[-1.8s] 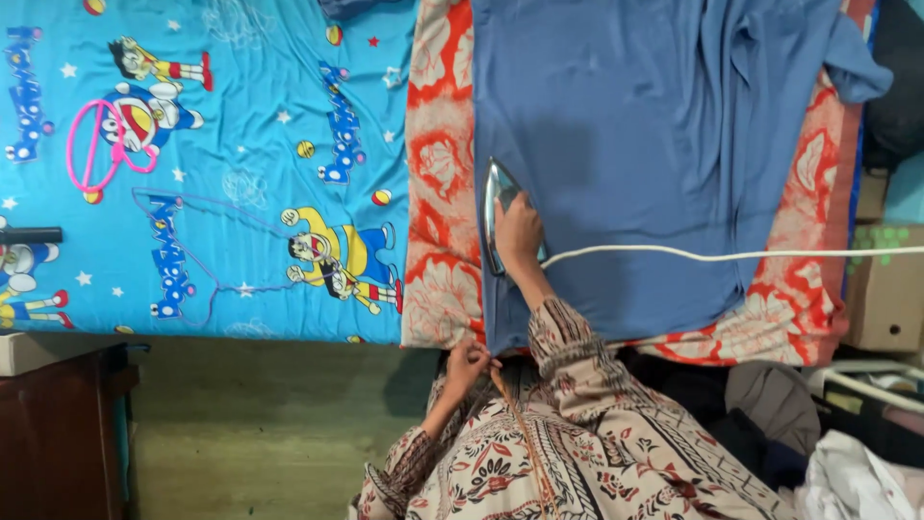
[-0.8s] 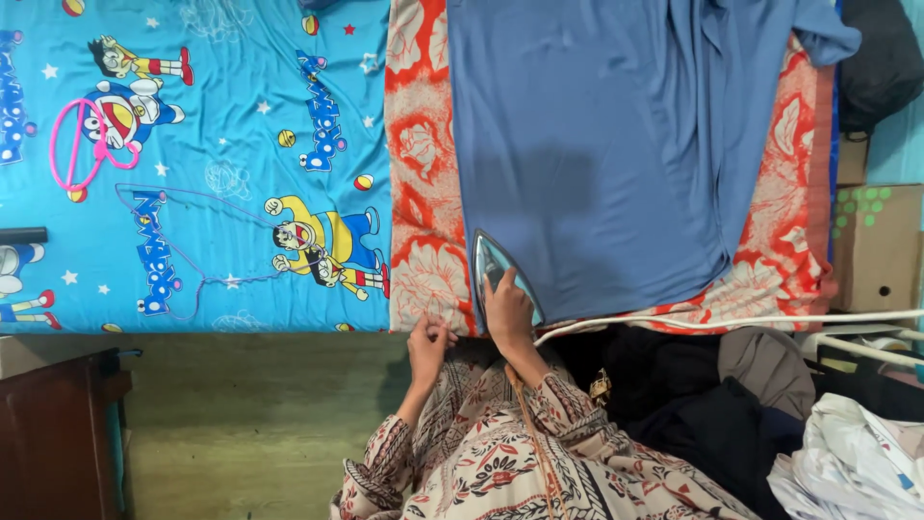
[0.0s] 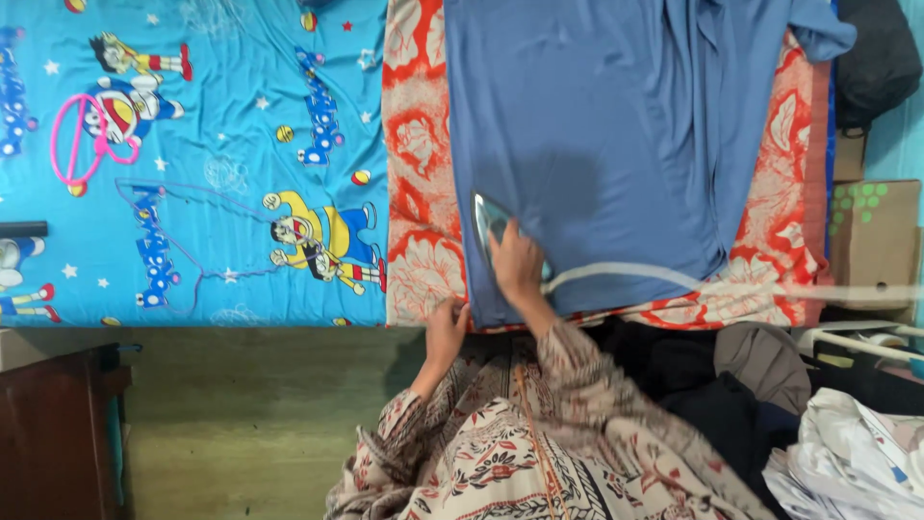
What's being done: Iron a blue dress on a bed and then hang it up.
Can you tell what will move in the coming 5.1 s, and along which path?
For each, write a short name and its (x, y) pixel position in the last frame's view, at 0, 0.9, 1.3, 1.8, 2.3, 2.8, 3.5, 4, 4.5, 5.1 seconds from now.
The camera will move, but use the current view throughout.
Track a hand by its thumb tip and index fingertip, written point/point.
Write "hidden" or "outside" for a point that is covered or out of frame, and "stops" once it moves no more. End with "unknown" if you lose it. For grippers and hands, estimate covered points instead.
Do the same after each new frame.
electric iron: (504, 243) (558, 283) (529, 299) (582, 256) (573, 163) (560, 89) (555, 197) (621, 163) (624, 95) (560, 187)
left hand: (467, 304)/(462, 305) (455, 307)/(452, 308) (428, 297)/(428, 301) (479, 314)/(466, 315) (472, 318)/(458, 313) (471, 315)/(459, 311) (456, 225)/(443, 229) (464, 206)/(450, 195) stops
right hand: (489, 233)/(511, 225) (547, 318)/(544, 288) (514, 329)/(522, 313) (557, 274)/(577, 252) (543, 165)/(576, 153) (531, 82)/(563, 73) (529, 194)/(553, 189) (606, 148)/(631, 157) (619, 65)/(638, 79) (542, 178)/(566, 181)

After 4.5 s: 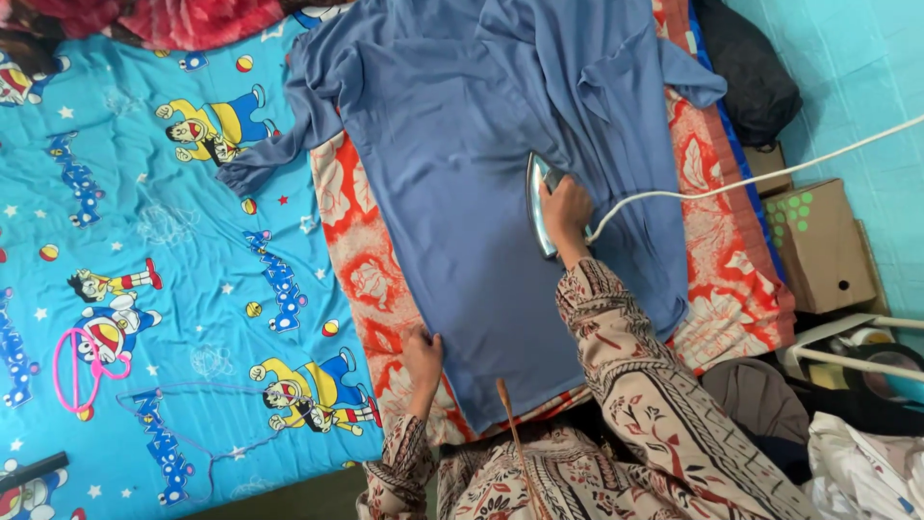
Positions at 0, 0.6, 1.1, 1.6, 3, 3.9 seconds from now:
electric iron: (552, 205) (517, 304) (480, 211) (472, 203) (465, 212) (535, 191)
left hand: (438, 335)/(427, 330) (437, 334)/(426, 329) (439, 336)/(428, 334) (445, 338)/(429, 333) (415, 302)/(413, 303) (421, 295)/(418, 296)
right hand: (539, 183)/(560, 188) (498, 300)/(521, 296) (463, 194)/(484, 189) (463, 192)/(482, 163) (471, 203)/(474, 186) (547, 188)/(552, 178)

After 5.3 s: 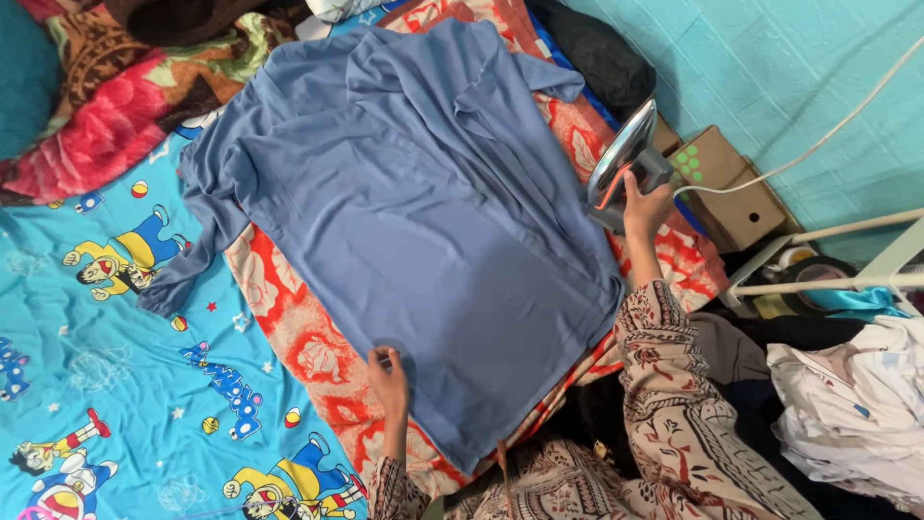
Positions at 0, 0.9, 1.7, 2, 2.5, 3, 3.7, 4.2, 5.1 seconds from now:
electric iron: (628, 173) (637, 174) (645, 173) (651, 182) (650, 176) (650, 174) (648, 174) (648, 171) (751, 131)
right hand: (625, 170)/(648, 172) (636, 174)/(687, 166) (628, 189)/(684, 176) (657, 184)/(683, 179) (638, 183)/(671, 177) (641, 180)/(672, 174) (647, 177)/(670, 177) (650, 175)/(674, 171) (739, 154)/(765, 156)

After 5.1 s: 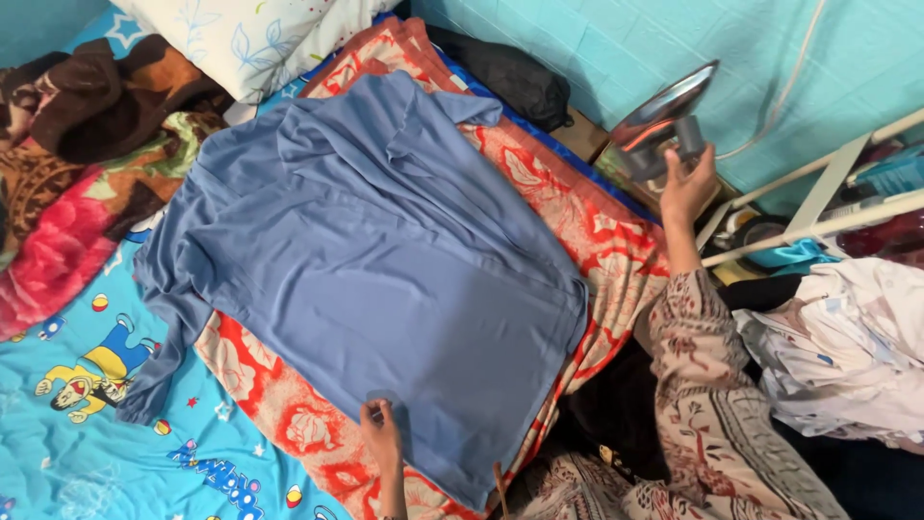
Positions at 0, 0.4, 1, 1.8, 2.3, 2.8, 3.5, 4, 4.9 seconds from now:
electric iron: (661, 127) (684, 127) (686, 141) (695, 150) stops
blue long-sleeved dress: (387, 274) (387, 274) (387, 274) (387, 274) (383, 289) (367, 277) (389, 299) (397, 289) (382, 311)
left hand: (383, 398)/(384, 400) (384, 400)/(384, 401) (383, 400)/(382, 401) (357, 384)/(319, 399) (299, 366)/(297, 362) (270, 400)/(278, 377) (390, 494)/(408, 489) (313, 321)/(282, 328) (384, 428)/(376, 406)
right hand: (665, 147)/(690, 144) (683, 145)/(711, 140) (680, 162)/(704, 154) (515, 217)/(538, 197) (479, 224)/(496, 198) (536, 187)/(524, 188) (543, 330)/(550, 326) (434, 199)/(439, 164) (512, 321)/(516, 314)

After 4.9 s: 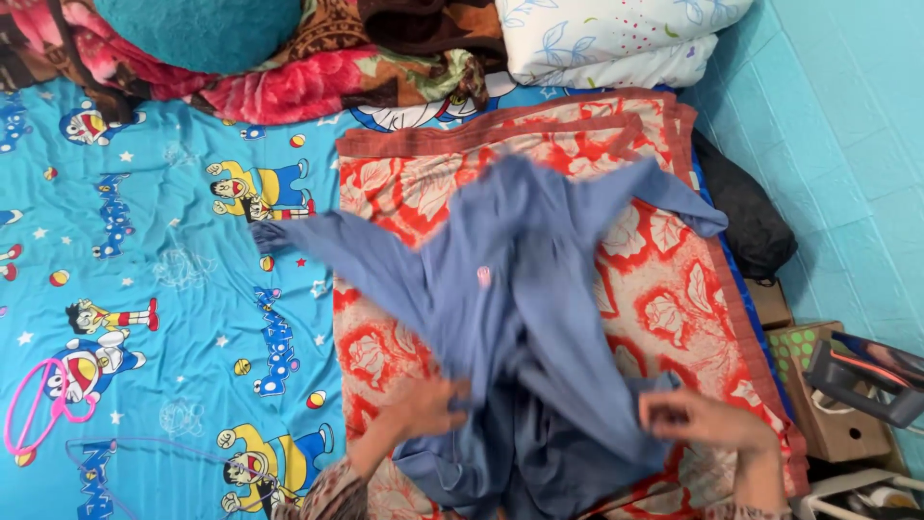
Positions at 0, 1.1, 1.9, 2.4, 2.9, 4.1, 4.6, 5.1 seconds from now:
blue long-sleeved dress: (520, 325) (531, 366) (421, 354) (419, 357) (418, 403) (428, 418) (439, 492) outside
thin purple hanger: hidden hidden outside (92, 511) (295, 396) (380, 371) (456, 438) outside
left hand: (461, 419)/(462, 395) (468, 254)/(452, 249) (283, 394)/(269, 392) (296, 394)/(279, 388) (255, 372)/(254, 369) (303, 298)/(301, 288) (403, 383)/(410, 379) (433, 513)/(443, 502)
right hand: (649, 425)/(653, 421) (500, 282)/(490, 265) (212, 488)/(178, 488) (203, 500)/(181, 511) (350, 362)/(349, 363) (458, 362)/(457, 373) (477, 394)/(477, 409) (538, 472)/(506, 483)

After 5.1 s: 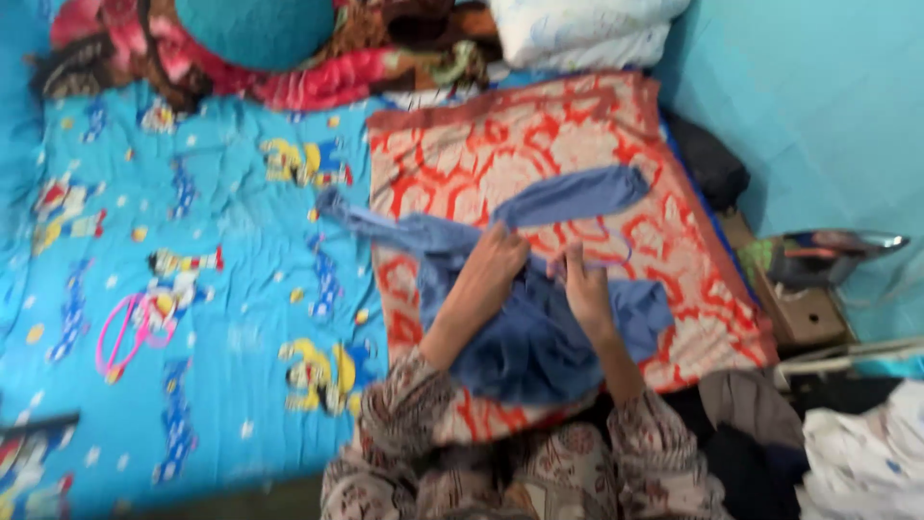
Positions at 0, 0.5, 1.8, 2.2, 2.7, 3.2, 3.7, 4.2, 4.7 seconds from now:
blue long-sleeved dress: (531, 318) (533, 354) outside outside outside outside outside outside outside
thin purple hanger: (577, 263) (604, 309) outside outside outside (842, 385) outside hidden outside
left hand: (514, 266)/(519, 260) (527, 319)/(551, 295) (443, 510)/(449, 438) (448, 513)/(465, 429) (704, 506)/(637, 418) (670, 366)/(655, 314) outside outside outside
right hand: (576, 248)/(553, 272) (542, 317)/(528, 304) outside/(849, 467) outside/(865, 481) (847, 408)/(862, 390) (900, 339)/(915, 360) outside outside outside

